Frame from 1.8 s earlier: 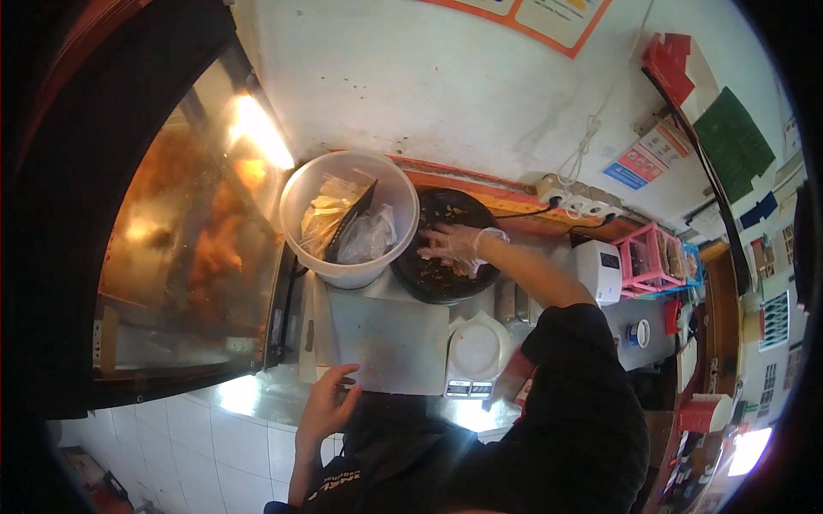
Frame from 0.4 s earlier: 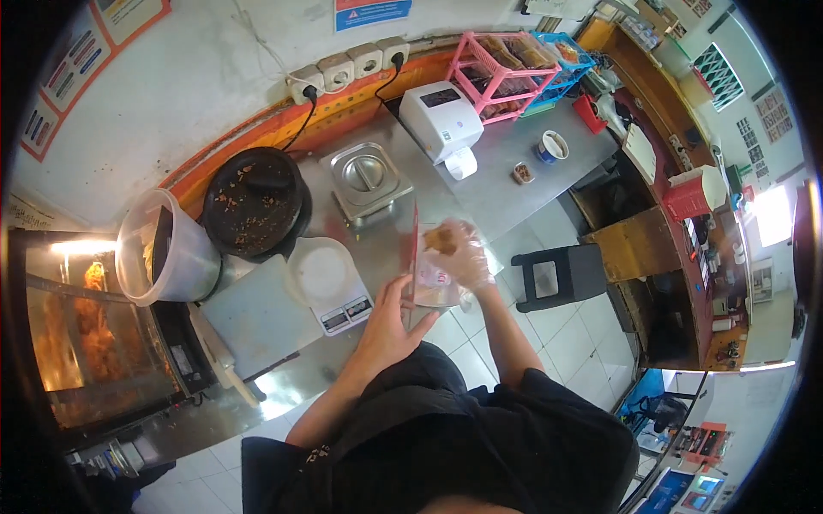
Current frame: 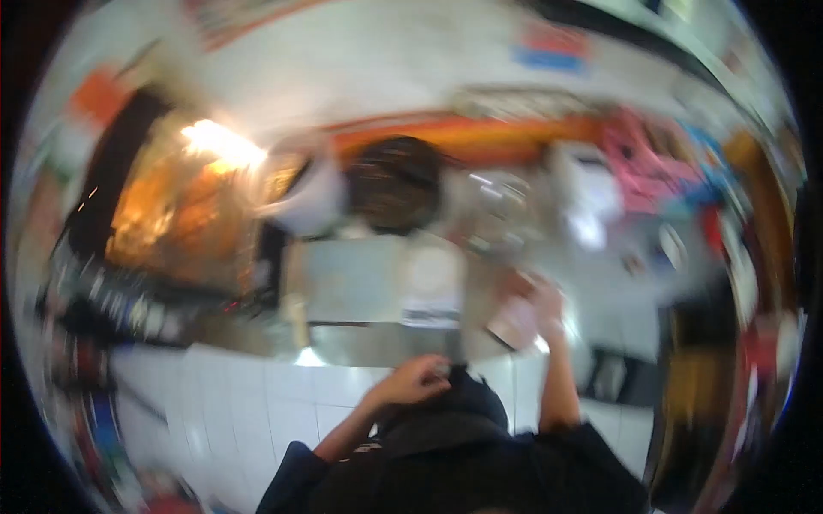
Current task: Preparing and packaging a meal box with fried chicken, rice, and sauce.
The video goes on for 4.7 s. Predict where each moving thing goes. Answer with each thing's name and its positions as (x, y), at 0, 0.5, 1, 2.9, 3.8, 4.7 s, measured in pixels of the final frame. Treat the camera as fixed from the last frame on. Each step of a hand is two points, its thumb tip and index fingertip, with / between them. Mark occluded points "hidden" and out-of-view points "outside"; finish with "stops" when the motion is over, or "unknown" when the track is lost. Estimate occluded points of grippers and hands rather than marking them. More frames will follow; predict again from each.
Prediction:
red and white meal box: (514, 317) (527, 311) (525, 319) (534, 303) stops
white order ticket: hidden (70, 248) (62, 274) (685, 267) (689, 252) (520, 347)
white order ticket: hidden (67, 261) (67, 261) (750, 282) (674, 278) (679, 281)
left hand: (449, 383)/(452, 360) (82, 281)/(82, 279) (68, 279)/(59, 268) (687, 298)/(688, 263) (693, 260)/(686, 244) (536, 337)/(512, 345)
right hand: (538, 291)/(535, 280) (529, 269)/(531, 287) (466, 324)/(473, 333) (710, 303)/(715, 299) (668, 274)/(670, 274) (580, 289)/(576, 285)

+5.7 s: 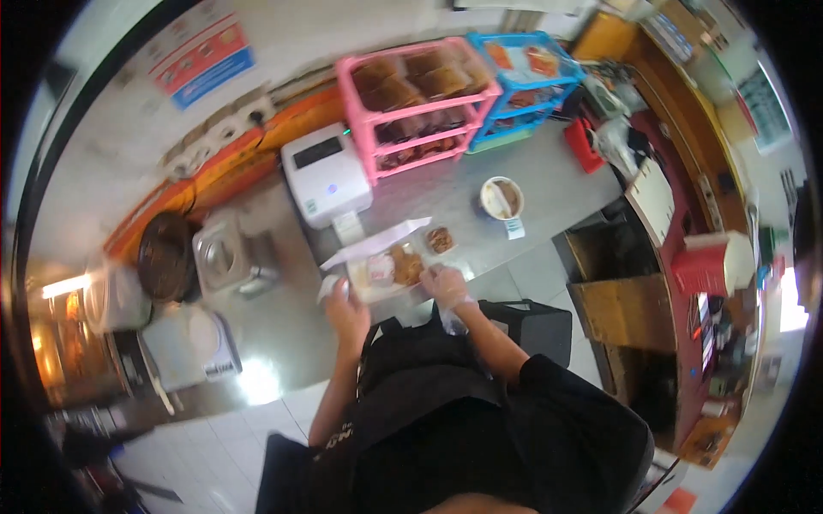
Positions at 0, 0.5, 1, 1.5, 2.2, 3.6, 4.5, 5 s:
white order ticket: (329, 288) (353, 316) (419, 294) (418, 261) (424, 268) (420, 313) (360, 398) (376, 409)
orange sauce packet: hidden hidden hidden (517, 117) (498, 104) (549, 121) (657, 453) (484, 340)
left hand: (352, 294)/(345, 280) (358, 319)/(348, 301) (425, 293)/(404, 282) (430, 260)/(411, 245) (437, 266)/(415, 254) (429, 314)/(412, 304) (357, 399)/(355, 394) (374, 386)/(374, 388)
right hand: (426, 272)/(433, 275) (531, 116)/(530, 119) (520, 91)/(525, 94) (535, 117)/(529, 116) (530, 87)/(543, 89) (582, 127)/(571, 103) (649, 495)/(640, 446) (513, 371)/(501, 336)

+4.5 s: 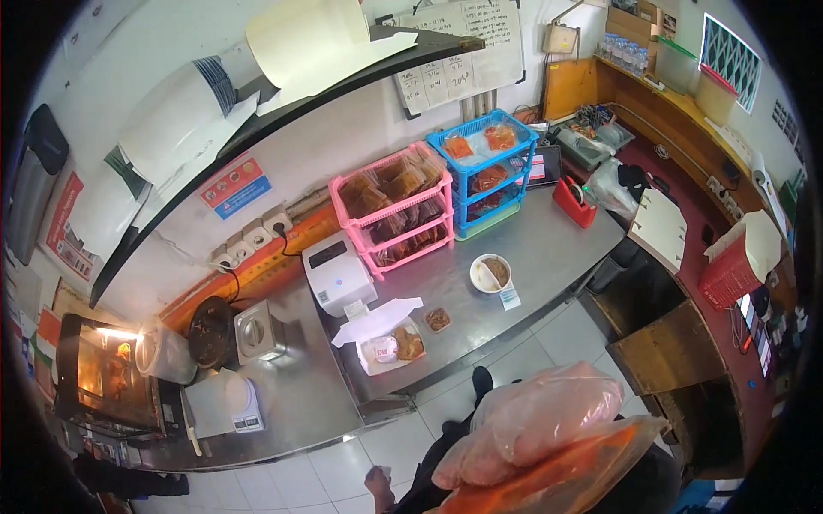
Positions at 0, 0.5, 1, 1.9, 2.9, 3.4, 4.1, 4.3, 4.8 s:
white order ticket: (383, 473) (397, 483) (411, 493) (379, 395) (399, 377) stops
orange sauce packet: (553, 478) (404, 373) (420, 325) (380, 364) (370, 351) (369, 345) stops
left hand: (379, 474)/(379, 470) (397, 463)/(398, 465) (410, 492)/(408, 488) (397, 400)/(380, 393) (410, 384)/(392, 370) (397, 391)/(388, 376) (426, 391)/(410, 383) (457, 367)/(441, 348) (442, 365)/(445, 363)
right hand: (434, 490)/(397, 408) (399, 384)/(394, 358) (417, 329)/(413, 318) (449, 353)/(452, 354) (421, 353)/(425, 352) (414, 350)/(421, 352) (438, 349)/(433, 360) (456, 340)/(442, 352) (446, 372)/(437, 374)

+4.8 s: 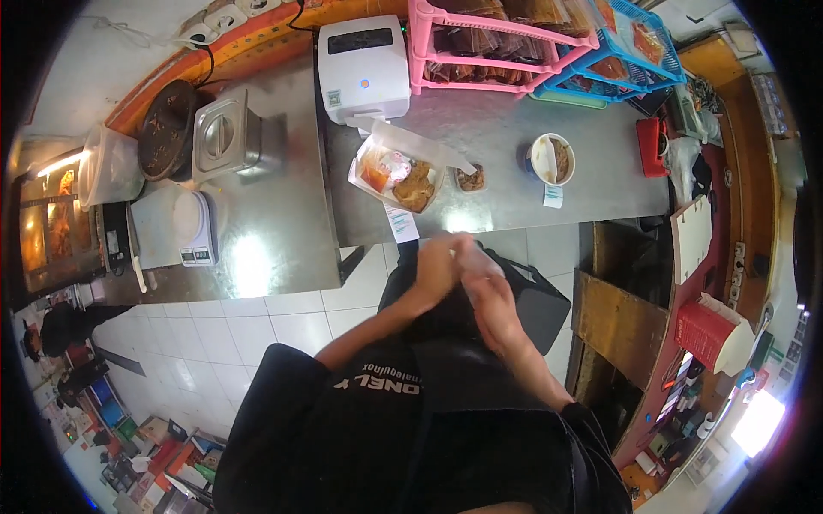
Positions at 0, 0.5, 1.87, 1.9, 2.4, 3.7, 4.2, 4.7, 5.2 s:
small square cup of sambal: (471, 179) (471, 179) (471, 179) (471, 179) (471, 179) (454, 167) (477, 163) (499, 161) (499, 161)
left hand: (465, 247)/(468, 245) (525, 340)/(516, 329) (566, 287)/(550, 291) (566, 285)/(550, 290) (568, 258)/(563, 252) (463, 180)/(465, 155) (511, 182)/(513, 149) (482, 190)/(472, 182) (511, 174)/(504, 174)
right hand: (477, 273)/(463, 267) (544, 335)/(542, 327) (594, 286)/(595, 278) (594, 288)/(594, 281) (574, 271)/(583, 266) (572, 239)/(575, 234) (553, 201)/(554, 202) (559, 173)/(558, 179) (597, 182)/(593, 186)

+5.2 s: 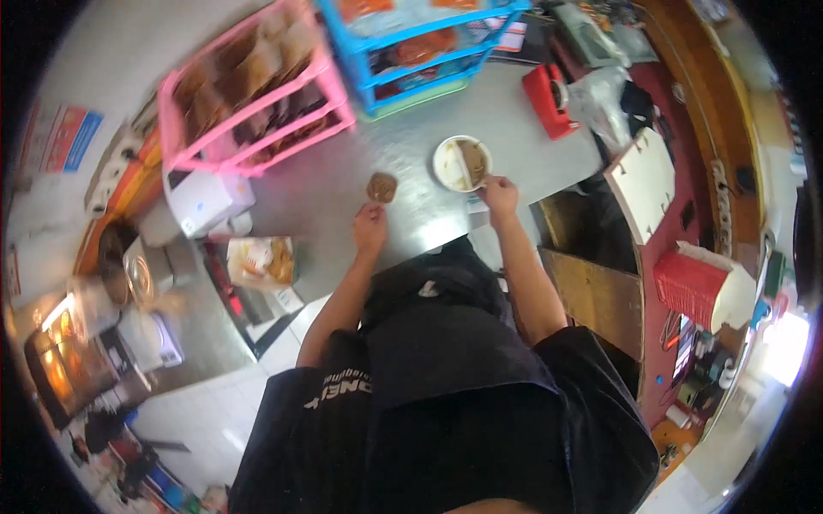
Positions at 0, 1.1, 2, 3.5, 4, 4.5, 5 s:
clear plastic lid: hidden hidden hidden hidden hidden (565, 31) (583, 32)
left hand: (382, 208)/(377, 209) (414, 303)/(402, 307) (422, 320)/(417, 320) (424, 303)/(420, 306) (424, 304)/(418, 305) (430, 309)/(431, 317) (423, 303)/(421, 305)
right hand: (485, 176)/(484, 181) (558, 8)/(556, 6) (562, 18)/(573, 15) (578, 19)/(588, 19) (558, 27)/(572, 27) (553, 33)/(565, 35) (579, 29)/(580, 30)

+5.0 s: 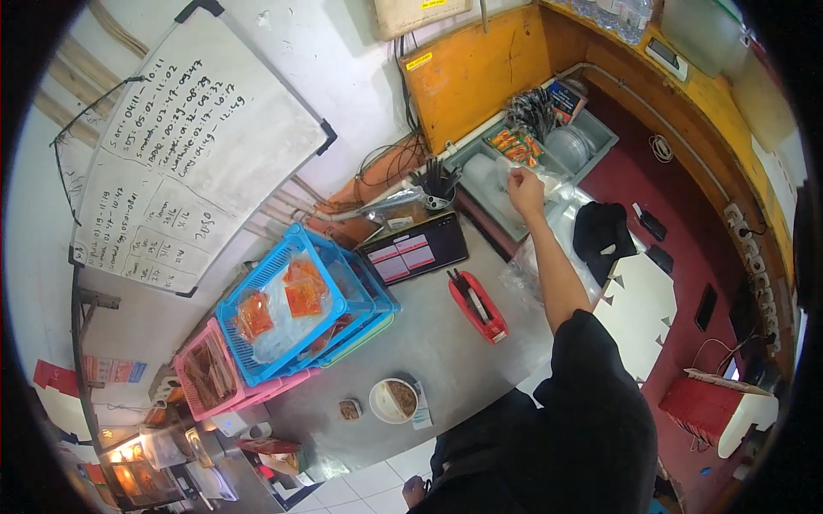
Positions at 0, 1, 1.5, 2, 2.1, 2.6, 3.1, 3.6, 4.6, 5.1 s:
small square cup of sambal: (350, 410) (350, 410) (350, 410) (350, 410) (350, 410) (350, 410) (350, 410) (351, 408) (361, 420) (365, 427)
clear plastic lid: (513, 177) (455, 408) (467, 404) (482, 383) (506, 367) (562, 343) (396, 428) (354, 404) (366, 418) (366, 425)
clear plastic lid: hidden (448, 410) (462, 406) (464, 380) (457, 366) hidden hidden hidden hidden hidden
left hand: (418, 478)/(419, 478) (463, 422)/(451, 371) (471, 417)/(458, 370) (471, 401)/(459, 354) (471, 376)/(453, 335) (525, 253)/(493, 228) (392, 439)/(399, 432) (349, 422)/(347, 418) (359, 423)/(357, 414) (353, 425)/(351, 422)
right hand: (506, 178)/(510, 176) (466, 431)/(446, 385) (481, 429)/(454, 376) (490, 414)/(484, 351) (500, 406)/(506, 331) (583, 349)/(570, 322) (401, 445)/(392, 408) (363, 417)/(346, 394) (372, 428)/(357, 404) (374, 437)/(373, 411)

